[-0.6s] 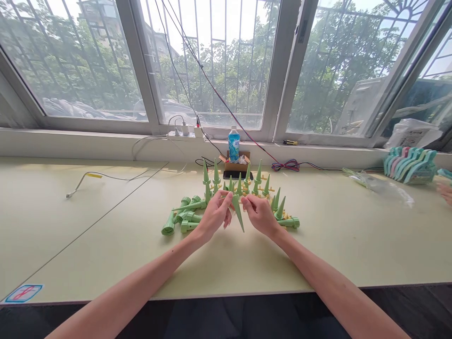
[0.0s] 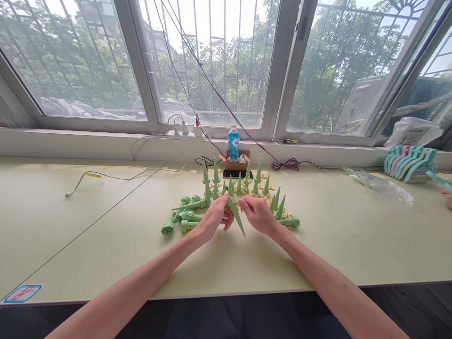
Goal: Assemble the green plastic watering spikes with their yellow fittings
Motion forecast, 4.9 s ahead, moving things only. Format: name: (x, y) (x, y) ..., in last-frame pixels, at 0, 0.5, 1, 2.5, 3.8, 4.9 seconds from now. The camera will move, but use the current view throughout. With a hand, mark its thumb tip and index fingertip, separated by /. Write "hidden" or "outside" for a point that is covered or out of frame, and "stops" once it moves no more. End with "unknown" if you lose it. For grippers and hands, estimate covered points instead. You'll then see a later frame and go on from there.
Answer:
green plastic watering spike: (236, 214) (237, 216) (239, 215) (242, 215) (237, 205) (237, 204)
left hand: (231, 192)/(234, 206) (233, 195)/(236, 209) (238, 198)/(239, 211) (242, 202)/(242, 209) (237, 195)/(238, 207) (242, 201)/(238, 210)

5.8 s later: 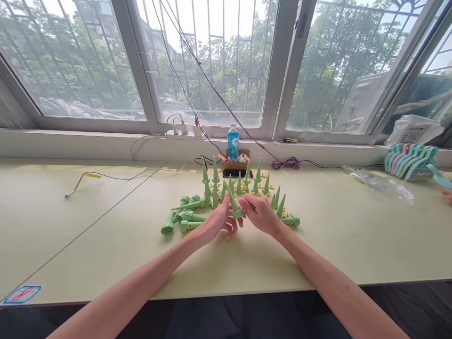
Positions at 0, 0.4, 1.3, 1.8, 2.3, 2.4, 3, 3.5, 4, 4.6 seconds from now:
left hand: (229, 193)/(243, 219) (241, 201)/(245, 221) (242, 204)/(236, 218) (243, 203)/(234, 217) (243, 204)/(233, 218) (243, 205)/(234, 218) (242, 209)/(231, 220) (243, 211)/(236, 221) (241, 206)/(237, 214) (240, 206)/(239, 210)

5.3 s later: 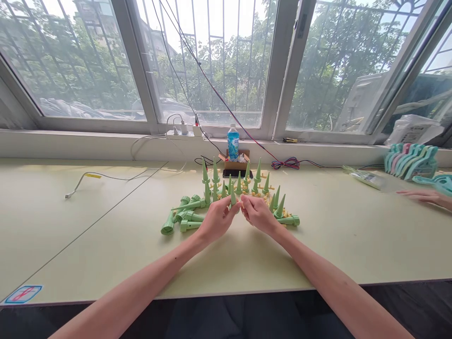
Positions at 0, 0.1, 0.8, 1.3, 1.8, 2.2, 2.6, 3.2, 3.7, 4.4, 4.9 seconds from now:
left hand: (240, 205)/(236, 211) (240, 205)/(236, 211) (241, 206)/(236, 213) (244, 209)/(236, 218) (244, 210)/(232, 220) (244, 210)/(231, 220) (245, 210)/(234, 220) (245, 209)/(235, 220) (243, 208)/(240, 217) stops

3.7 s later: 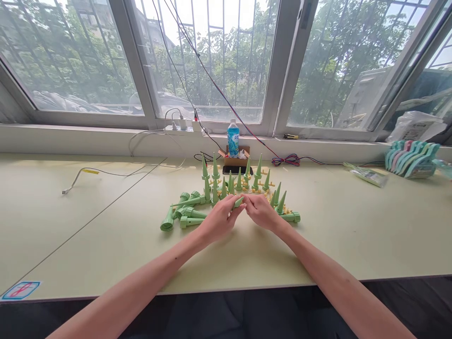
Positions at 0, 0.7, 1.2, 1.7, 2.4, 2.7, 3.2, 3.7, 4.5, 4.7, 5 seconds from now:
right hand: (242, 196)/(249, 210) (240, 194)/(246, 211) (240, 196)/(248, 212) (240, 195)/(248, 211) (240, 197)/(248, 212) (241, 197)/(248, 213) (243, 205)/(250, 213) (243, 204)/(250, 214) (241, 200)/(246, 213) (241, 198)/(247, 212) (240, 195)/(252, 216)

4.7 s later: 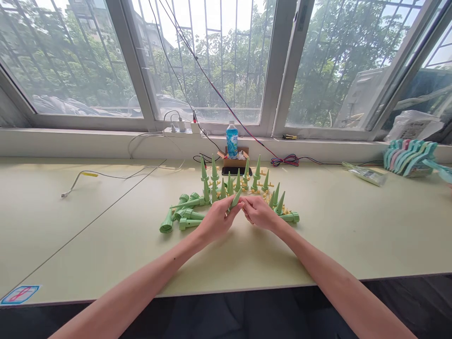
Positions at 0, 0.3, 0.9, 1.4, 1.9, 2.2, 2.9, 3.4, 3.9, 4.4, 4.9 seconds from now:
left hand: (241, 205)/(239, 211) (241, 207)/(241, 210) (239, 195)/(240, 214) (240, 199)/(235, 215) (243, 200)/(240, 209) (241, 197)/(241, 208) (234, 194)/(234, 203) (239, 197)/(236, 206) (241, 201)/(235, 206) (242, 200)/(234, 207) (237, 195)/(236, 206)
right hand: (240, 199)/(247, 213) (239, 196)/(251, 216) (241, 198)/(243, 213) (241, 197)/(243, 215) (243, 194)/(245, 211) (243, 193)/(247, 209) (238, 199)/(236, 202) (241, 198)/(244, 210) (242, 196)/(247, 209) (242, 194)/(246, 208) (239, 199)/(244, 211)

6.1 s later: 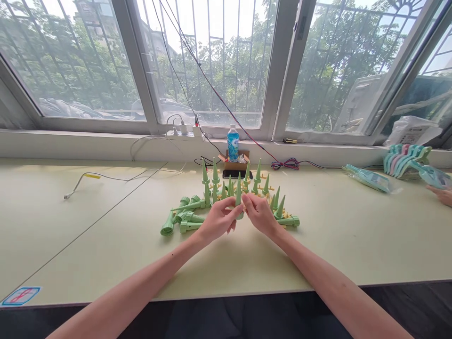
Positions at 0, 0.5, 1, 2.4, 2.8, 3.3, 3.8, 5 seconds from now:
left hand: (246, 208)/(238, 214) (236, 197)/(236, 207) (237, 197)/(233, 210) (242, 204)/(233, 214) (244, 204)/(233, 215) (239, 199)/(231, 212) (241, 201)/(231, 213) (236, 195)/(236, 209)
right hand: (243, 196)/(248, 211) (239, 203)/(237, 203) (239, 203)/(240, 210) (241, 201)/(248, 213) (241, 200)/(246, 211) (239, 203)/(245, 213) (239, 201)/(247, 213) (238, 203)/(242, 214)

